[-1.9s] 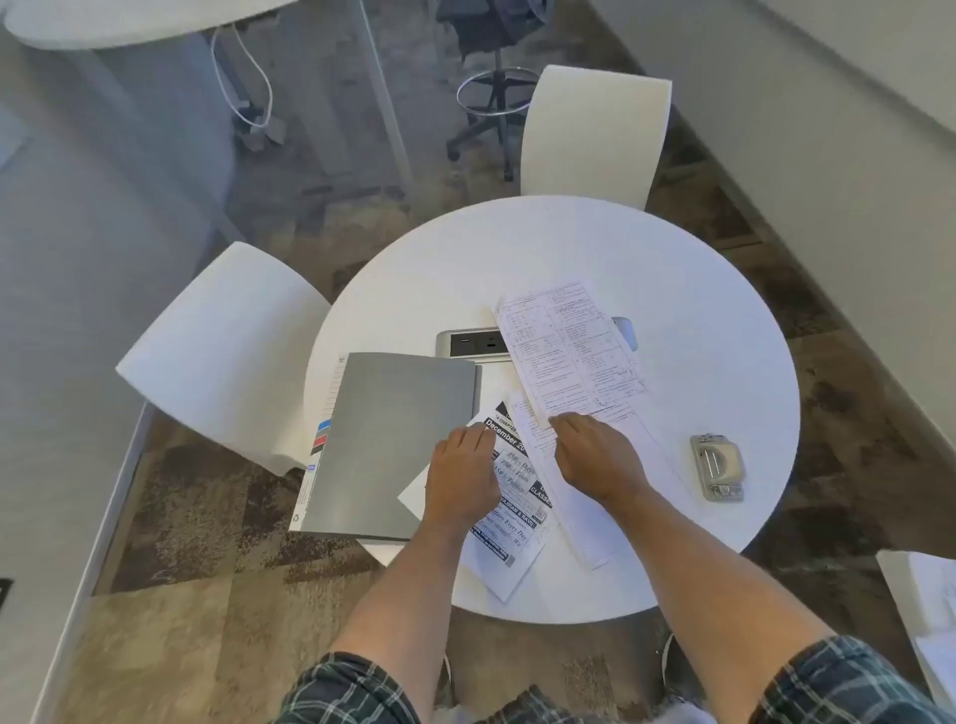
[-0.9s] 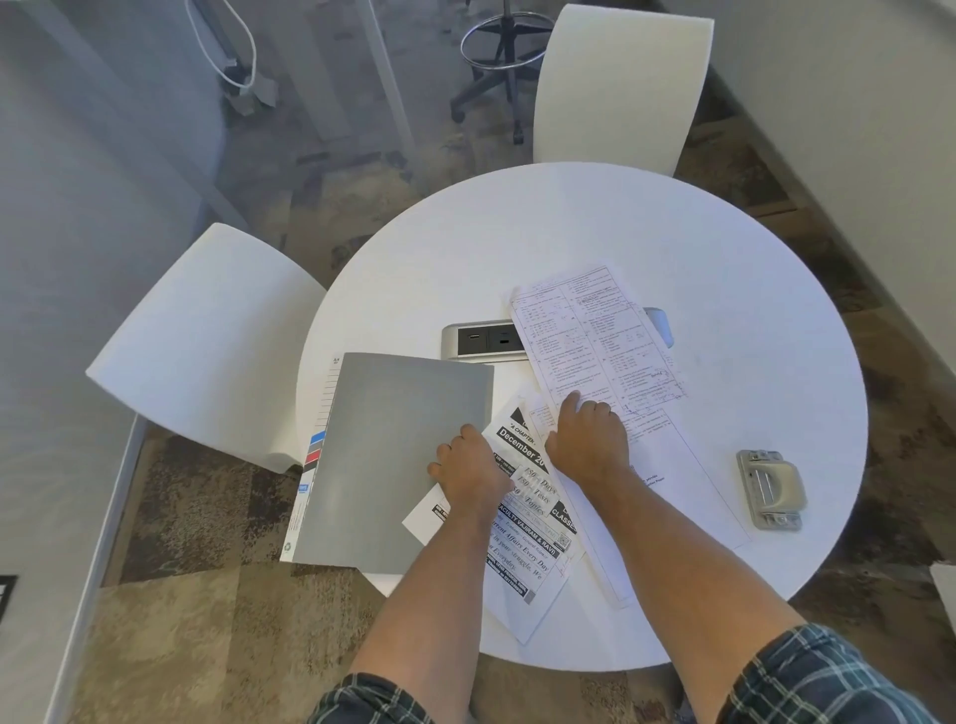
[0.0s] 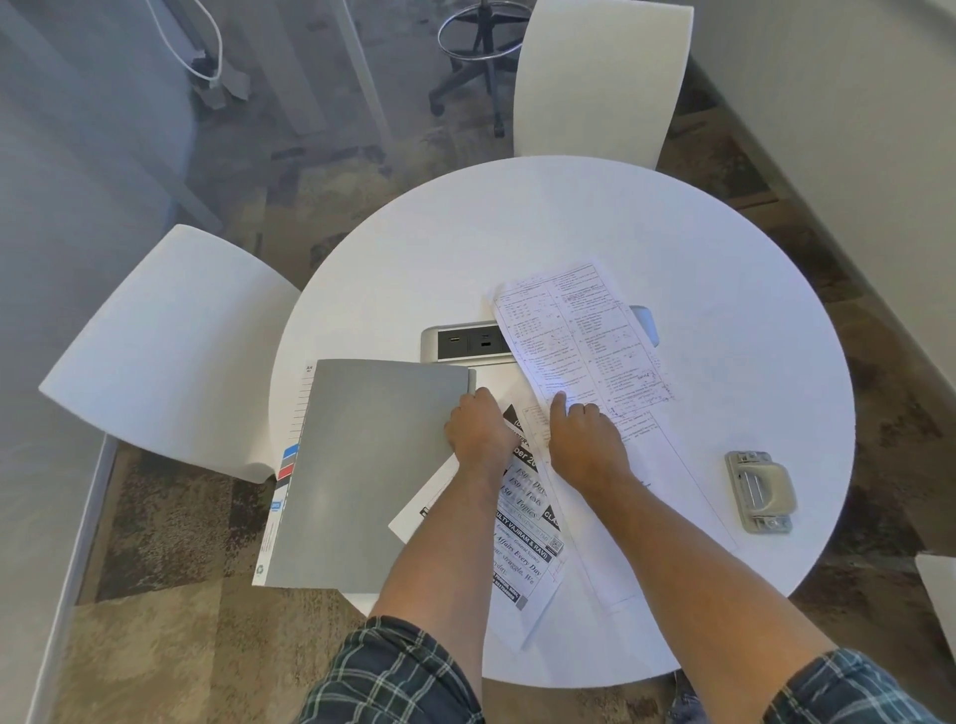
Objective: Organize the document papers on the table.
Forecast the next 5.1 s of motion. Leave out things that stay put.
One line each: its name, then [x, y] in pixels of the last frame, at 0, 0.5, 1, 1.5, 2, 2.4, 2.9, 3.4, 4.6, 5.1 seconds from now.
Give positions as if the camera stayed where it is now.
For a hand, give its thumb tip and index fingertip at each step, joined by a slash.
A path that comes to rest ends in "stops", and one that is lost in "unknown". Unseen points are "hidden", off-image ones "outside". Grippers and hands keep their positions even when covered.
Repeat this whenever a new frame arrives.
stack of printed papers: [505, 522] [513, 537] [553, 562] [503, 533] [491, 543] [471, 502] [479, 523] [498, 536] [484, 541] [505, 528]
densely printed paper sheet: [586, 363] [587, 364] [585, 370] [582, 363] [495, 445] [474, 484] [483, 519] [500, 534] [484, 541] hidden
paper sheet with QR code: [645, 484] [645, 484] [645, 484] [645, 484] [645, 484] [645, 484] [645, 484] [645, 484] [580, 434] [509, 502]
left hand: [515, 437]/[490, 410] [493, 441]/[488, 441] [532, 505]/[492, 488] [469, 480]/[459, 462] [430, 466]/[447, 453] [422, 474]/[425, 451] [412, 514]/[399, 464] [457, 543]/[449, 506] [419, 536]/[431, 481] [467, 513]/[470, 495]
right hand: [567, 435]/[567, 390] [580, 432]/[572, 417] [590, 435]/[579, 425] [621, 420]/[620, 419] [522, 517]/[521, 507] [472, 617]/[457, 573] [544, 500]/[538, 488] [587, 498]/[574, 513] [584, 509]/[577, 471] [463, 592]/[462, 553]

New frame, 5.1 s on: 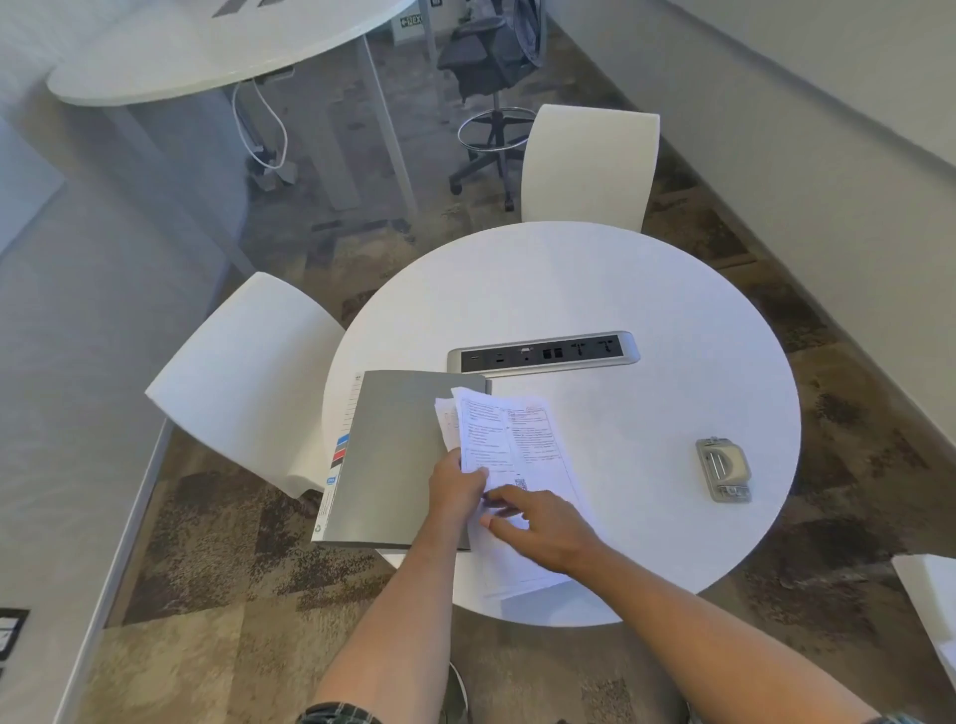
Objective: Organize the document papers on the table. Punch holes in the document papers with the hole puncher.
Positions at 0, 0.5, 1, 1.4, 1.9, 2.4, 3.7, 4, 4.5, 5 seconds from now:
stack of printed papers: [517, 481] [546, 477] [574, 433] [578, 453] [582, 488] [586, 490] [594, 486] [590, 484] [584, 486] [580, 472]
paper sheet with QR code: [520, 475] [551, 481] hidden hidden hidden hidden hidden hidden hidden hidden
metal hole puncher: [724, 469] [724, 469] [724, 469] [724, 469] [724, 469] [722, 467] [667, 466] [663, 466] stops
left hand: [487, 473]/[489, 461] [515, 463]/[499, 433] [549, 471]/[538, 431] [552, 453]/[544, 443] [530, 497]/[525, 489] [524, 488]/[525, 499] [533, 494]/[533, 498] [529, 489]/[530, 492] [521, 487]/[522, 487] [522, 481]/[525, 483]
right hand: [485, 518]/[484, 498] [590, 453]/[586, 443] [606, 475]/[610, 447] [613, 454]/[618, 441] [629, 484]/[637, 475] [746, 455]/[760, 450] [683, 463]/[682, 451] [678, 462]/[674, 455] stops

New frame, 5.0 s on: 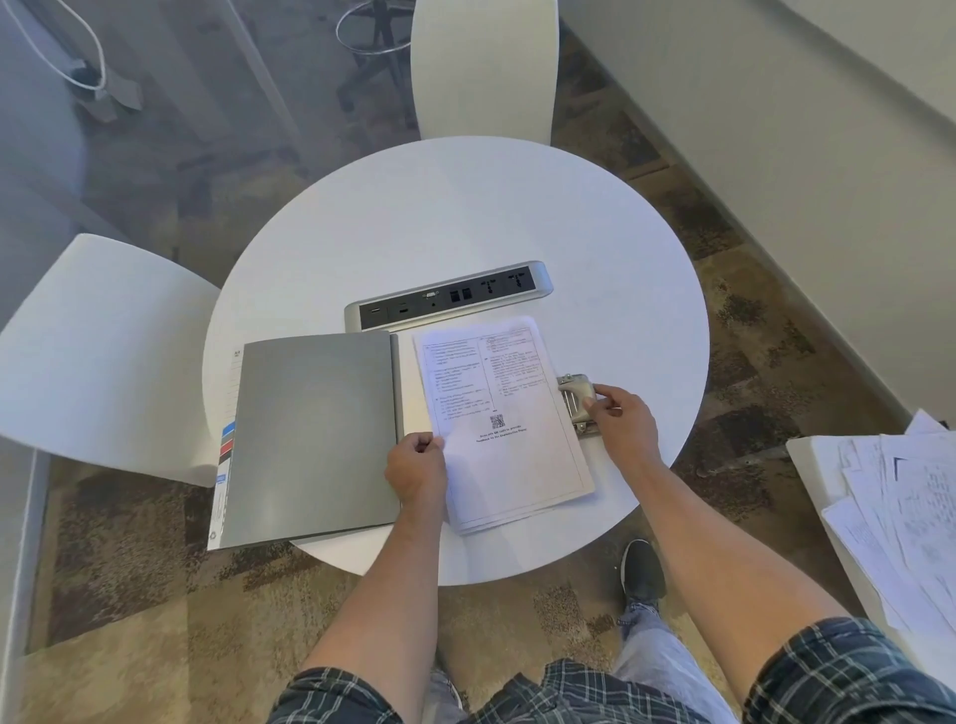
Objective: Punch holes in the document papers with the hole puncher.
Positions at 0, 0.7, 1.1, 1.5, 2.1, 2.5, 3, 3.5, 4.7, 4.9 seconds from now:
left hand: [438, 442]/[441, 444] [446, 433]/[433, 434] [450, 443]/[442, 427] [456, 442]/[449, 425] [471, 440]/[465, 427] [464, 451]/[457, 440] [461, 444]/[456, 432] [461, 445]/[457, 431] [464, 442]/[460, 424] [463, 442]/[461, 423]
right hand: [590, 399]/[592, 389] [573, 431]/[587, 436] [589, 414]/[609, 401] [590, 413]/[598, 403] [594, 404]/[594, 398] [589, 399]/[585, 402] [588, 401]/[583, 404] [582, 400]/[586, 412] stops

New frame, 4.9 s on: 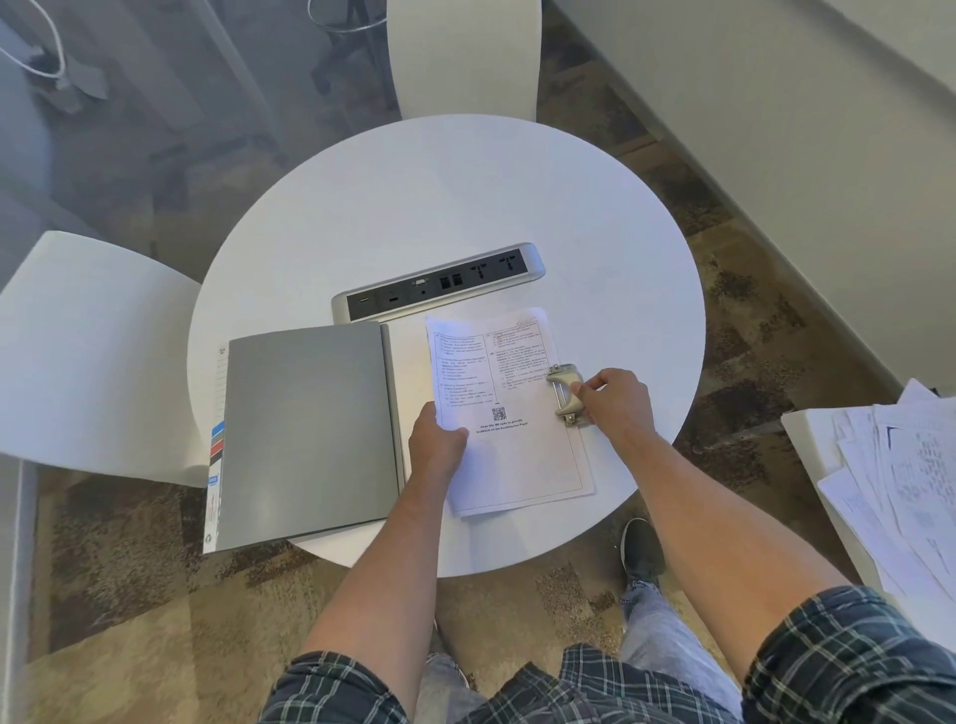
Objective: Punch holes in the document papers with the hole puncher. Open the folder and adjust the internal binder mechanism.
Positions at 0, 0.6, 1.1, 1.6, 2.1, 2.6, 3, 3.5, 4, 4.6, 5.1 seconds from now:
stack of printed papers: [502, 412] [501, 409] [502, 405] [500, 406] [502, 407] [502, 412] [507, 409] [525, 417] stops
metal hole puncher: [568, 394] [569, 395] [568, 394] [568, 395] [590, 395] [609, 388] stops
gray ring binder folder: [302, 431] [302, 431] [302, 431] [302, 431] [302, 431] [302, 431] [302, 431] [302, 431] [302, 432] [286, 429] [269, 455]
left hand: [460, 431]/[457, 412] [449, 415]/[449, 424] [450, 413]/[451, 420] [449, 413]/[451, 419] [450, 414]/[451, 422] [451, 415]/[449, 427] [463, 409]/[466, 414] [484, 427]/[475, 398] [370, 528]/[336, 442] [329, 512]/[329, 452] [141, 554]/[75, 540]
right hand: [577, 386]/[587, 400] [576, 387]/[587, 400] [576, 385]/[594, 409] [573, 387]/[611, 410] [602, 384]/[611, 399] [623, 373]/[635, 365] [499, 409]/[501, 395] [503, 428]/[512, 410] [406, 464]/[396, 419] [367, 443]/[389, 405] [444, 443]/[450, 409]

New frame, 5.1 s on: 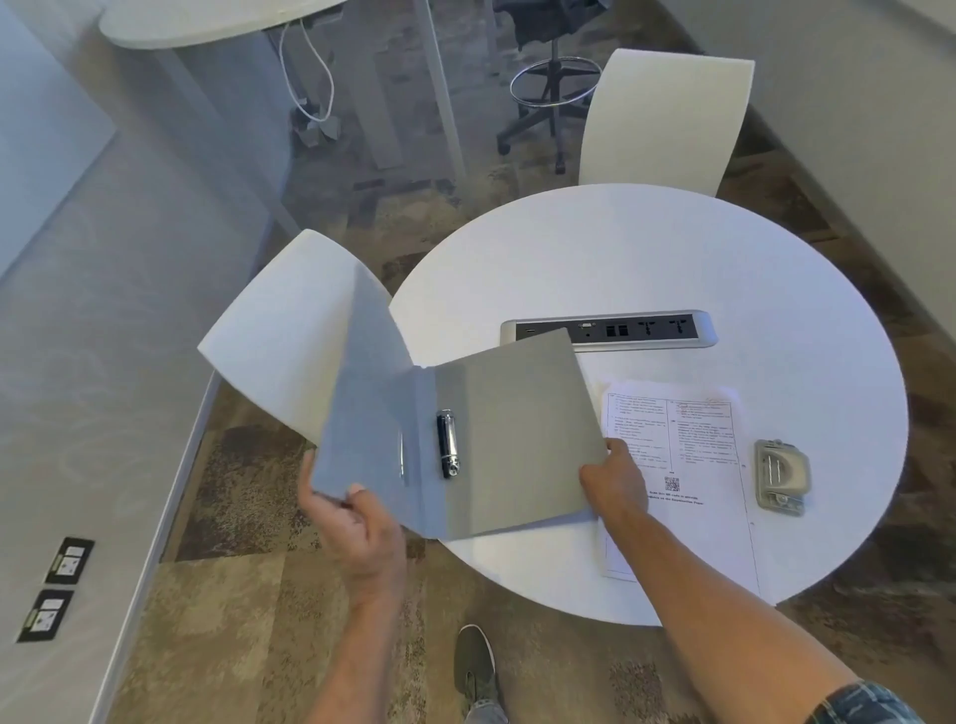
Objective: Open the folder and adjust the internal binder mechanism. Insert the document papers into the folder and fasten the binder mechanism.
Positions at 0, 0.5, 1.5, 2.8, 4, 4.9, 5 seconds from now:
stack of printed papers: [675, 482] [675, 482] [675, 482] [675, 482] [673, 486] [690, 448] [711, 413]
left hand: [357, 487]/[321, 459] [318, 517]/[289, 470] [463, 496]/[467, 469] [477, 496]/[466, 481] [503, 502]/[466, 459] [504, 504]/[467, 455] [507, 492]/[472, 448]
right hand: [592, 478]/[600, 449] [609, 494]/[644, 455] [488, 482]/[465, 465] [573, 459]/[576, 438] [679, 508]/[755, 522] [741, 461]/[753, 451] [767, 431]/[771, 429]

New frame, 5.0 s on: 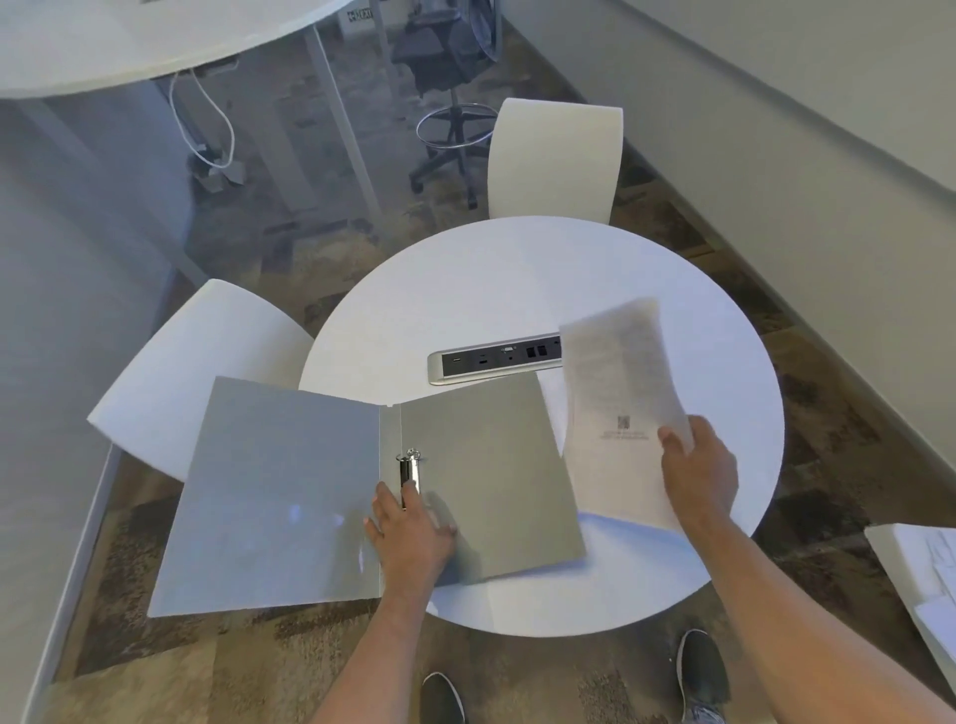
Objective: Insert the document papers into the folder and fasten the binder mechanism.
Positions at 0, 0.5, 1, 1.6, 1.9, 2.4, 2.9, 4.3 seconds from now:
stack of printed papers: [623, 418] [521, 412] [519, 519] [459, 465] [432, 467] [479, 458] [476, 489] [472, 472]
gray ring binder folder: [390, 484] [369, 486] stops
left hand: [448, 524]/[409, 485] [488, 438]/[471, 416] [455, 484]/[467, 479] [429, 463]/[427, 449] [404, 459]/[414, 446] [446, 460]/[436, 450] [410, 461]/[407, 464] [413, 452]/[406, 462]
right hand: [671, 429]/[674, 425] [574, 420]/[581, 425] [559, 459]/[542, 460] [498, 468]/[527, 432] [418, 460]/[427, 422] [498, 452]/[497, 428] [503, 475]/[504, 458] [508, 459]/[521, 444]

